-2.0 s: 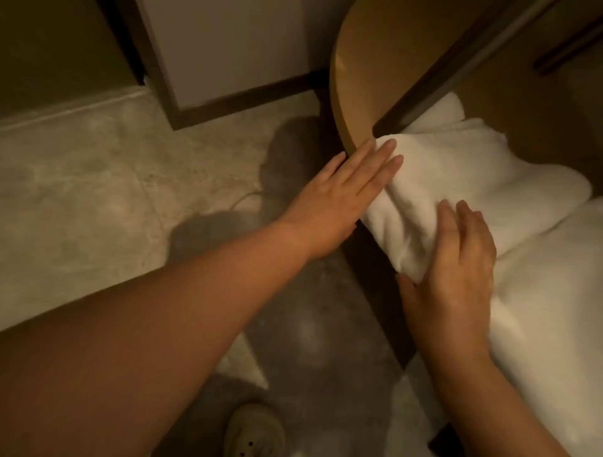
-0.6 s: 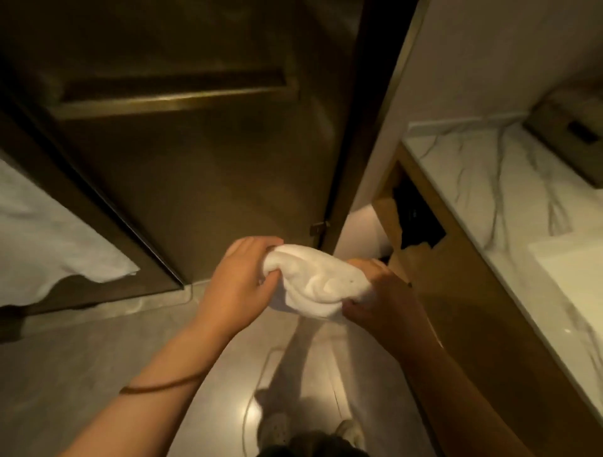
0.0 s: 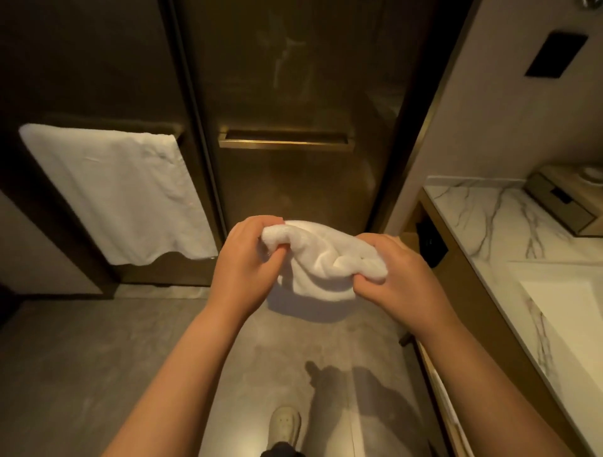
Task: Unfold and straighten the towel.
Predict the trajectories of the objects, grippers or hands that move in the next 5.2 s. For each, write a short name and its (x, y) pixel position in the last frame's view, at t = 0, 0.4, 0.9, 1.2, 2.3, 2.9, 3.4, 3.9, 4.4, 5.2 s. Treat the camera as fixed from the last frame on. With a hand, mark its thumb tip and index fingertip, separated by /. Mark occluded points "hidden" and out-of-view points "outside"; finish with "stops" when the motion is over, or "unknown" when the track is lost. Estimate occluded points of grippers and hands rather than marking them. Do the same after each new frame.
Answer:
white towel: (318, 267) (278, 395) outside outside outside outside outside outside outside outside
left hand: (288, 240)/(285, 223) (236, 326)/(236, 301) outside/(91, 410) outside/(36, 446) outside outside outside outside outside outside
right hand: (351, 274)/(346, 240) (336, 388)/(340, 317) outside outside outside outside outside outside outside/(194, 452) outside/(238, 424)

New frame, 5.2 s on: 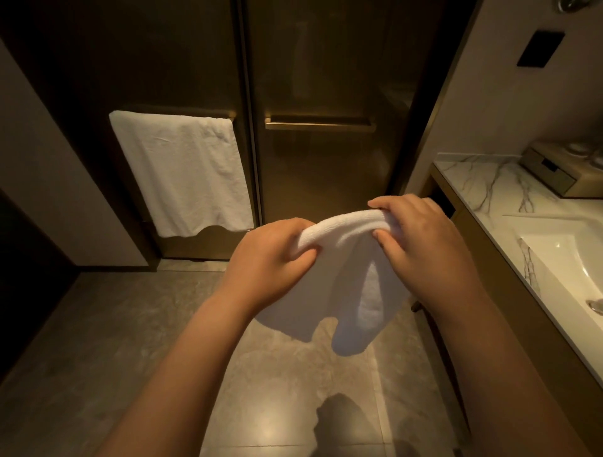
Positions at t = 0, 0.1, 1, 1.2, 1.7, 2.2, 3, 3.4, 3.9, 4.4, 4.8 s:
white towel: (339, 281) (336, 288) (327, 299) (326, 302) (323, 294) (319, 293) (322, 317) (330, 328) (339, 321) (303, 345) (291, 342)
left hand: (318, 248)/(320, 229) (325, 246)/(332, 229) (341, 247)/(344, 230) (338, 242)/(338, 225) (328, 240)/(344, 230) (327, 243)/(340, 234) (292, 238)/(308, 235) (276, 234)/(290, 234) (290, 236)/(304, 232) (312, 254)/(330, 254) (296, 254)/(304, 250)
right hand: (368, 227)/(367, 204) (360, 241)/(356, 218) (354, 243)/(355, 231) (344, 251)/(346, 240) (331, 267)/(336, 231) (309, 286)/(330, 236) (345, 272)/(329, 252) (387, 277)/(391, 258) (396, 283)/(402, 262) (328, 275)/(326, 262) (307, 271)/(308, 269)

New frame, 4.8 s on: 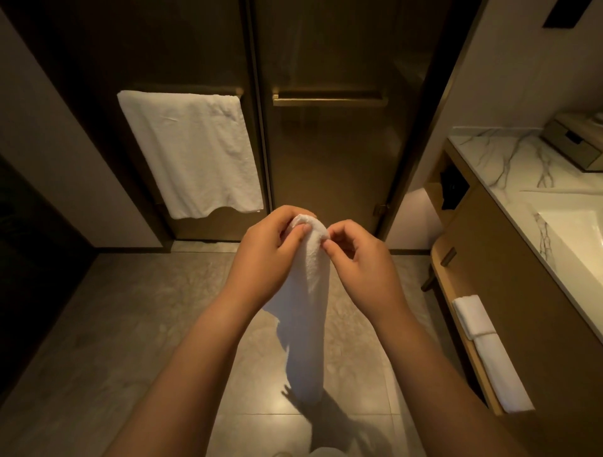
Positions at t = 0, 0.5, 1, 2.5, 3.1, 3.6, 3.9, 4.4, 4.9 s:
white towel: (303, 306) (326, 298) (337, 293) (356, 294) (357, 300) (345, 316) (351, 307) (334, 310) (317, 316)
left hand: (307, 222)/(315, 218) (330, 218)/(331, 204) (344, 226)/(350, 220) (357, 239)/(355, 241) (321, 244)/(329, 246) (351, 260)/(355, 254) (315, 249)/(325, 235) (343, 255)/(352, 248) (330, 246)/(341, 234)
right hand: (319, 239)/(319, 238) (343, 225)/(341, 222) (370, 206)/(365, 202) (374, 243)/(381, 205) (398, 222)/(389, 211) (358, 256)/(350, 247) (389, 230)/(383, 223) (352, 260)/(352, 223) (339, 249)/(337, 251)

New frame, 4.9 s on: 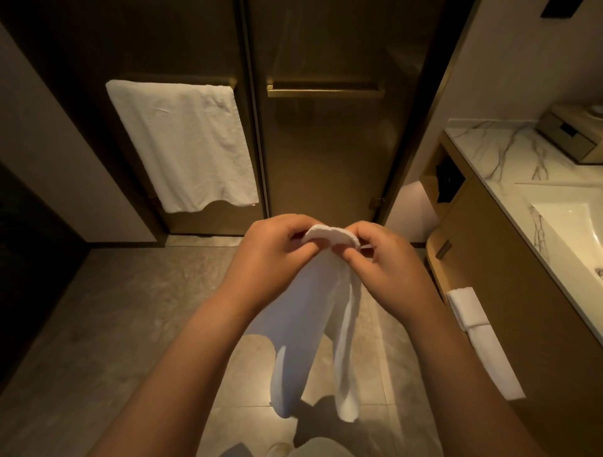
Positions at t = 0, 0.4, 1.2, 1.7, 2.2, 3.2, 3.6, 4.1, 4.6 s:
white towel: (313, 311) (336, 290) (313, 332) (322, 315) (325, 312) (348, 328) (358, 327) (370, 322) (349, 271)
left hand: (326, 239)/(337, 227) (332, 234)/(334, 231) (330, 236)/(333, 224) (327, 240)/(332, 235) (274, 229)/(279, 234) (259, 232)/(263, 243) (302, 245)/(303, 260) (318, 251)/(318, 256) (312, 211)/(313, 221)
right hand: (335, 242)/(333, 245) (356, 227)/(356, 223) (337, 239)/(344, 233) (345, 231)/(341, 234) (412, 238)/(411, 235) (444, 259)/(449, 258) (440, 272)/(442, 273) (432, 278)/(437, 272) (410, 232)/(410, 232)

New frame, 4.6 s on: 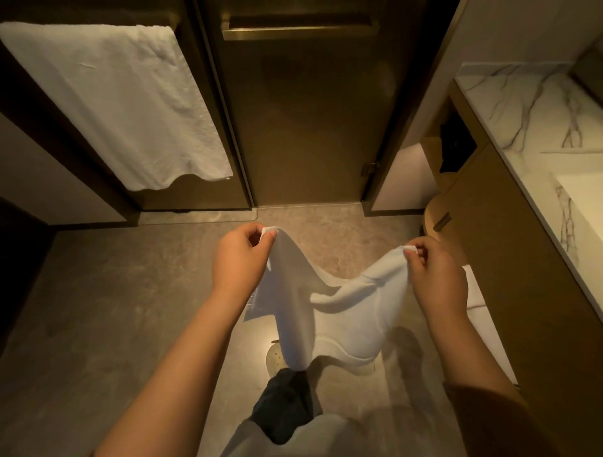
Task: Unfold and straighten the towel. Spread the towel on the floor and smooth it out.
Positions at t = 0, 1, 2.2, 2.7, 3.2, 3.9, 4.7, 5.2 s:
white towel: (325, 306) (353, 192) (316, 210) (312, 236) (311, 239) (313, 241) (311, 242) (306, 245)
left hand: (272, 227)/(274, 241) (307, 154)/(309, 160) (292, 202)/(293, 204) (296, 236)/(295, 239) (292, 251)/(290, 253) (301, 247)/(303, 241) (292, 243)/(294, 240) (284, 246)/(284, 242)
right hand: (407, 246)/(407, 244) (399, 161)/(398, 168) (341, 205)/(341, 205) (331, 239)/(330, 241) (326, 261)/(327, 262) (333, 244)/(334, 239) (330, 241)/(331, 242) (321, 244)/(322, 245)

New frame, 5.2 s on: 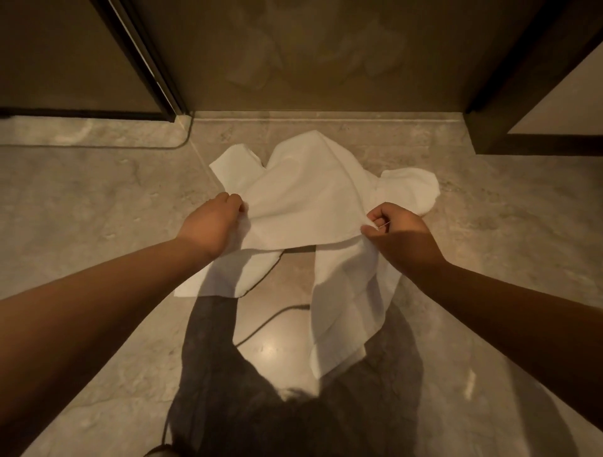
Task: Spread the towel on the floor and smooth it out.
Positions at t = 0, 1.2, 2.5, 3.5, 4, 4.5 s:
white towel: (311, 221) (318, 230) (303, 244) (318, 254) (318, 258) (320, 267)
left hand: (239, 222)/(240, 208) (282, 269)/(299, 242) (270, 319)/(285, 281) (289, 294)/(312, 238) (288, 297)/(311, 240) (286, 312)/(309, 254)
right hand: (364, 224)/(367, 226) (379, 289)/(367, 242) (395, 287)/(374, 247) (392, 229)/(373, 207) (415, 227)/(417, 201) (442, 241)/(433, 225)

